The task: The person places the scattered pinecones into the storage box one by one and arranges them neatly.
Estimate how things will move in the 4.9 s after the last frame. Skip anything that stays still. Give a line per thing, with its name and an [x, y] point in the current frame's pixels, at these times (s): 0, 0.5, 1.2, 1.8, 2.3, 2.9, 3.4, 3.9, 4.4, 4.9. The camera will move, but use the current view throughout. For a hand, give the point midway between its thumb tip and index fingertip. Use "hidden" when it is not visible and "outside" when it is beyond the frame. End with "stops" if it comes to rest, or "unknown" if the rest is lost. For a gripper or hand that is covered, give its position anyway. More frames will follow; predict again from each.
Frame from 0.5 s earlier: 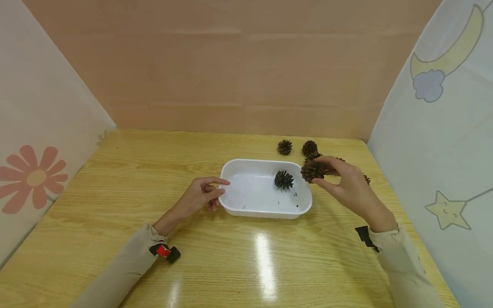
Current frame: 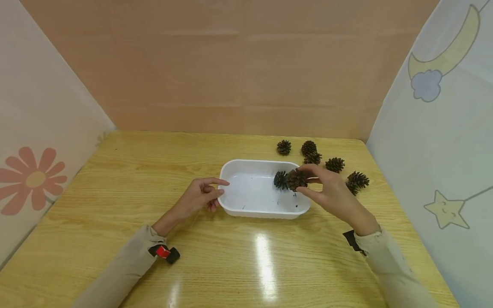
round brown pinecone: [297, 180] [285, 193] [282, 200] stops
right hand: [302, 181] [290, 195] [288, 199] [291, 198] [308, 187] [344, 177] [347, 186] stops

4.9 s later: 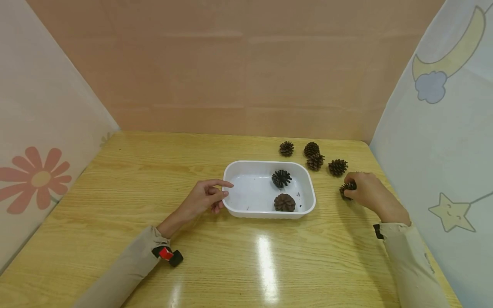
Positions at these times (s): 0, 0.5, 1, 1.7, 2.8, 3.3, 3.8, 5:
brown pinecone: [347, 190] [343, 180] [331, 176] [317, 176] [296, 192] stops
right hand: [350, 190] [343, 180] [333, 176] [320, 175] [306, 187] [307, 182] [321, 177] [367, 178]

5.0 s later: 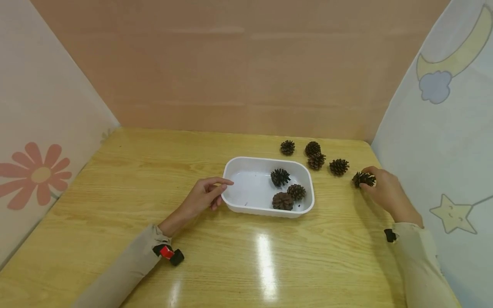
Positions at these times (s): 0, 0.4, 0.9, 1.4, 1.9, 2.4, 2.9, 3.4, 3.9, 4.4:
elongated pinecone: [364, 180] [363, 180] [364, 181] [363, 180] [364, 178] [353, 171] [336, 171] [313, 175] [288, 184] [267, 193]
right hand: [368, 179] [365, 180] [365, 180] [364, 180] [365, 177] [353, 171] [337, 170] [316, 176] [288, 187] [269, 195]

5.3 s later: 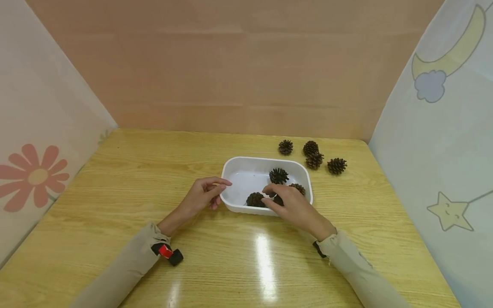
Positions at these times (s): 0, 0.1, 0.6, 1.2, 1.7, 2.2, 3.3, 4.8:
right hand: [265, 199] [266, 198] [267, 197] [282, 183] [302, 161] [331, 153] [339, 167] [339, 164]

